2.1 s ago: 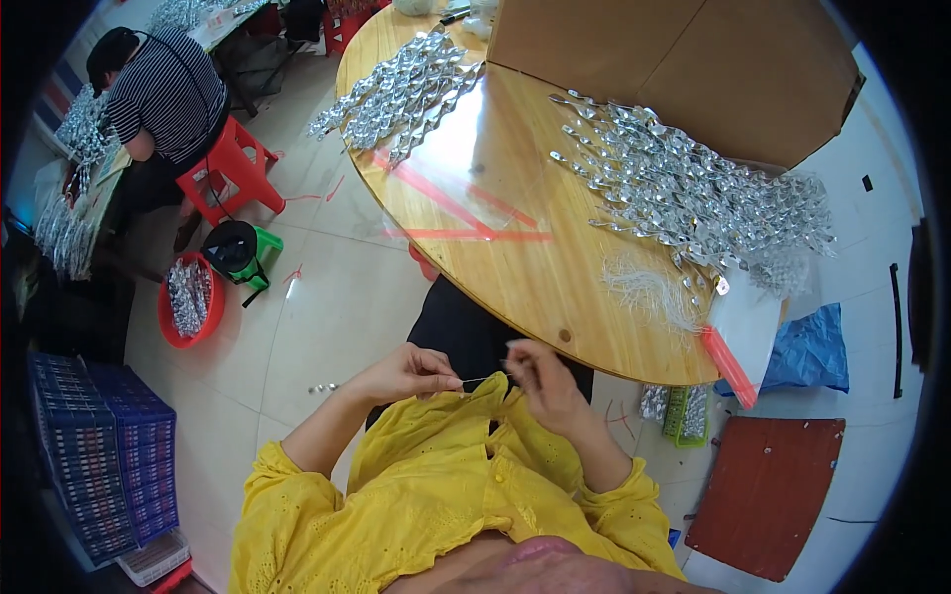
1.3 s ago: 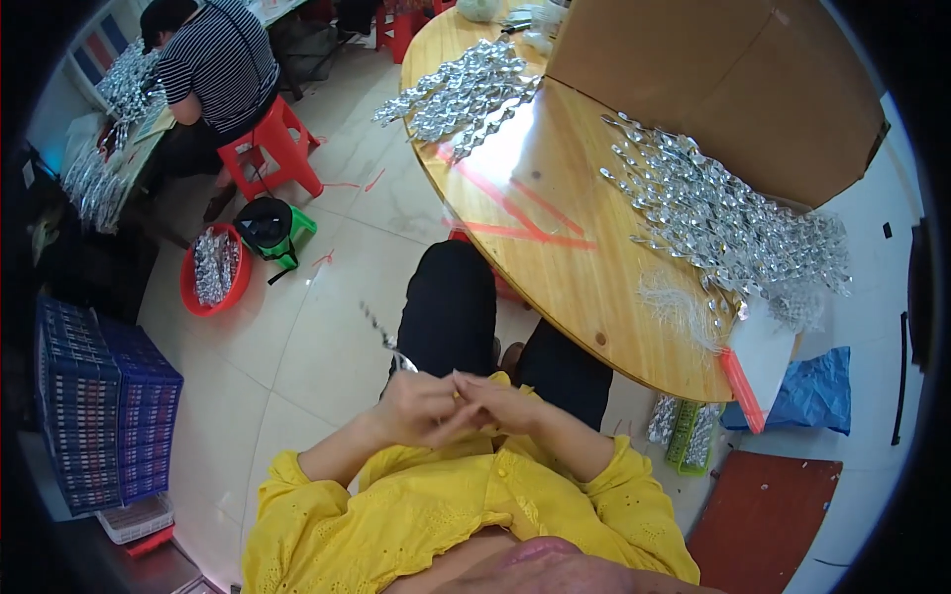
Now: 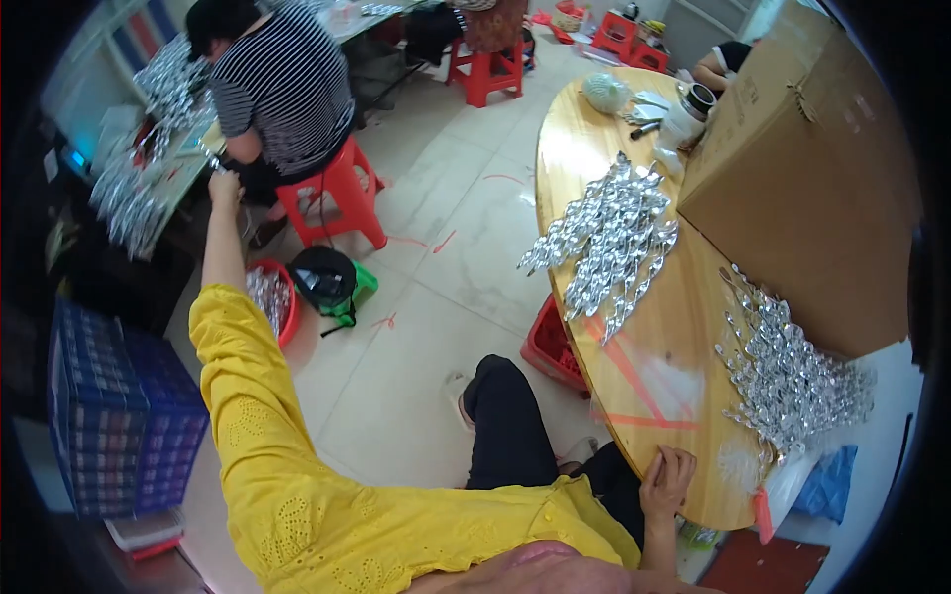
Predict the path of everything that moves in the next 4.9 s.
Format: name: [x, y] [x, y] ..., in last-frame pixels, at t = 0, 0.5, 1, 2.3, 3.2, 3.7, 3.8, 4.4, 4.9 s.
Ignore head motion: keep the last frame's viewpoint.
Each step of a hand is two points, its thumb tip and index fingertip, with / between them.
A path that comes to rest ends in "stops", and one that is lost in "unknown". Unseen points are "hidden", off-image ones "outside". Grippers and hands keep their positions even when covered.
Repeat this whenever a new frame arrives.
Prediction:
silver twisted metal spiral: [214, 162] [224, 155] [225, 164] [697, 389] [643, 414] [673, 391] [670, 389] [667, 378] [605, 281]
left hand: [236, 172]/[233, 173] [238, 162]/[244, 164] [238, 182]/[241, 184] [622, 445]/[644, 416] [524, 384]/[532, 369] [566, 454]/[575, 440] [567, 453]/[576, 442] [569, 456]/[578, 448] [587, 480]/[595, 473]
right hand: [665, 460]/[670, 449] [662, 466]/[665, 456] [661, 464]/[664, 453] [666, 484]/[679, 472] [669, 488]/[666, 487] [674, 427]/[667, 424] [670, 424]/[662, 421] [664, 405]/[653, 405] [626, 253]/[618, 268]

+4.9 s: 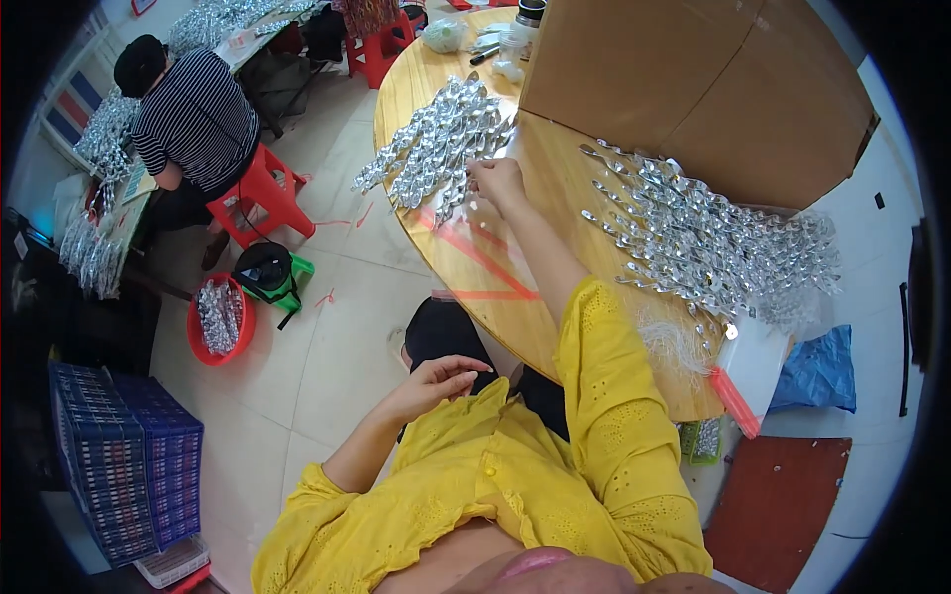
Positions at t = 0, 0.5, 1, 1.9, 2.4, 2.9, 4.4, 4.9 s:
silver twisted metal spiral: [461, 190] [514, 185] [528, 181] [455, 157] hidden hidden hidden hidden
thin white string: hidden hidden hidden hidden [620, 333] [836, 294] [644, 379] [644, 368]
left hand: [478, 377]/[492, 372] [487, 367]/[498, 358] [516, 212]/[510, 180] [442, 179]/[438, 163] [518, 201]/[518, 173] [573, 240]/[578, 219] [595, 146]/[597, 138] [587, 105]/[591, 96]
right hand: [475, 161]/[476, 177] [570, 370]/[569, 361] [662, 378]/[666, 373] [656, 358]/[662, 351] [617, 344]/[621, 336] [841, 305]/[833, 293] [639, 376]/[636, 378] [641, 367]/[638, 366]

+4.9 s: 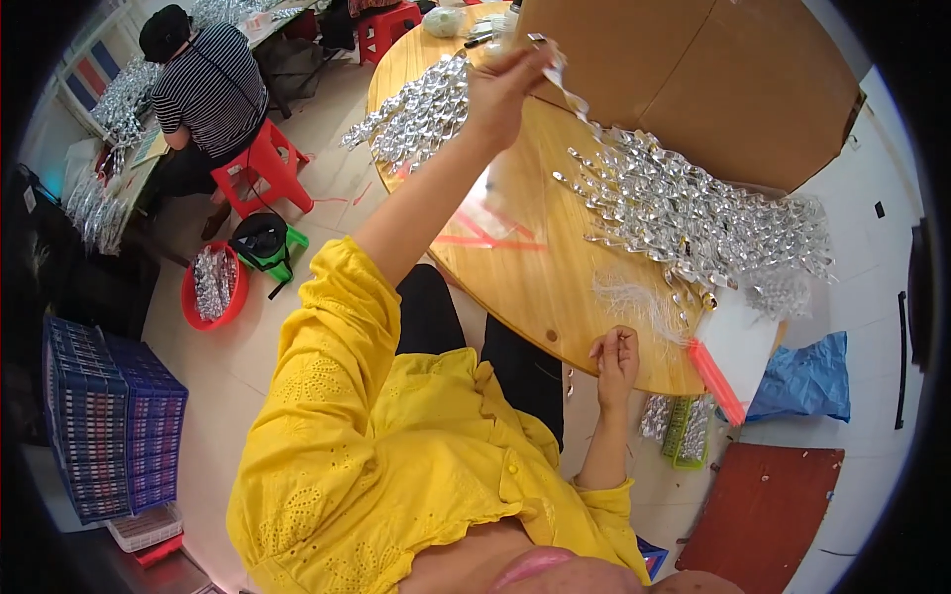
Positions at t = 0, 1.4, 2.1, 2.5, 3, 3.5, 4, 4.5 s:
silver twisted metal spiral: [580, 108] [498, 342] [499, 346] [501, 354] [482, 371] [523, 378] [565, 384] hidden
thin white string: [617, 337] [520, 337] [516, 335] [509, 350] [522, 323] [544, 349] [547, 338] [549, 353]
left hand: [545, 62]/[550, 56] [494, 326]/[514, 335] [495, 333]/[514, 337] [499, 339]/[522, 341] [491, 304]/[503, 303] [540, 311]/[541, 311] [540, 331]/[539, 337] [542, 335]/[542, 341]
right hand: [613, 335]/[610, 334] [529, 349]/[535, 352] [525, 345]/[529, 346] [512, 360]/[538, 330] [541, 353]/[550, 323] [569, 365]/[577, 338] [563, 348]/[570, 341] [565, 362]/[571, 357]

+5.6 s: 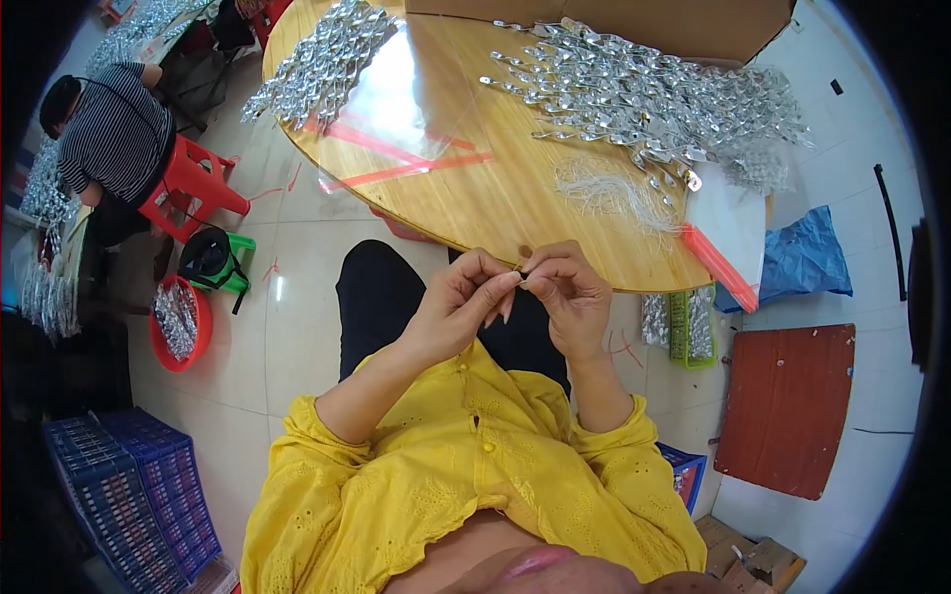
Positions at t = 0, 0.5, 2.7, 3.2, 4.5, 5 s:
silver twisted metal spiral: hidden hidden hidden [368, 318] [324, 93] hidden
thin white string: [522, 276] [521, 282] [482, 294] [443, 259] hidden hidden
left hand: [513, 281]/[514, 288] [517, 286]/[516, 298] [470, 305]/[471, 319] [398, 263]/[410, 277] [323, 60]/[323, 48] [349, 76]/[346, 38]
right hand: [534, 289]/[538, 275] [531, 292]/[542, 282] [499, 305]/[495, 284] [531, 257]/[532, 256] [634, 285]/[633, 274] [595, 198]/[599, 189]

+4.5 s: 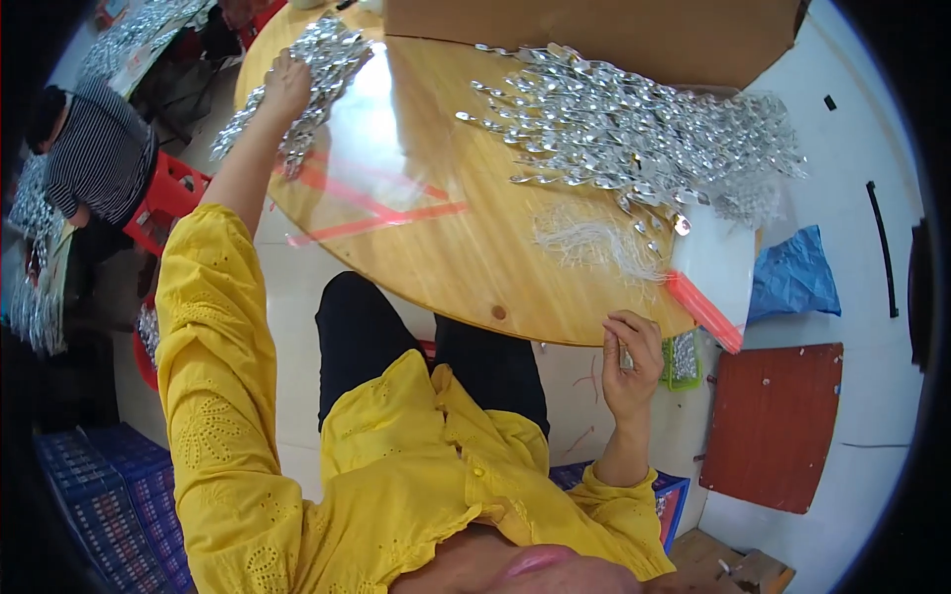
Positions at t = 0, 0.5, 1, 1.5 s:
thin white string: hidden [571, 234] [566, 213] [670, 186]
left hand: [301, 83]/[300, 71] [325, 105]/[322, 63] [362, 242]/[379, 191] [392, 268]/[410, 226]
right hand: [615, 334]/[614, 325] [579, 243]/[583, 234] [567, 211]/[573, 208] [688, 169]/[685, 166]

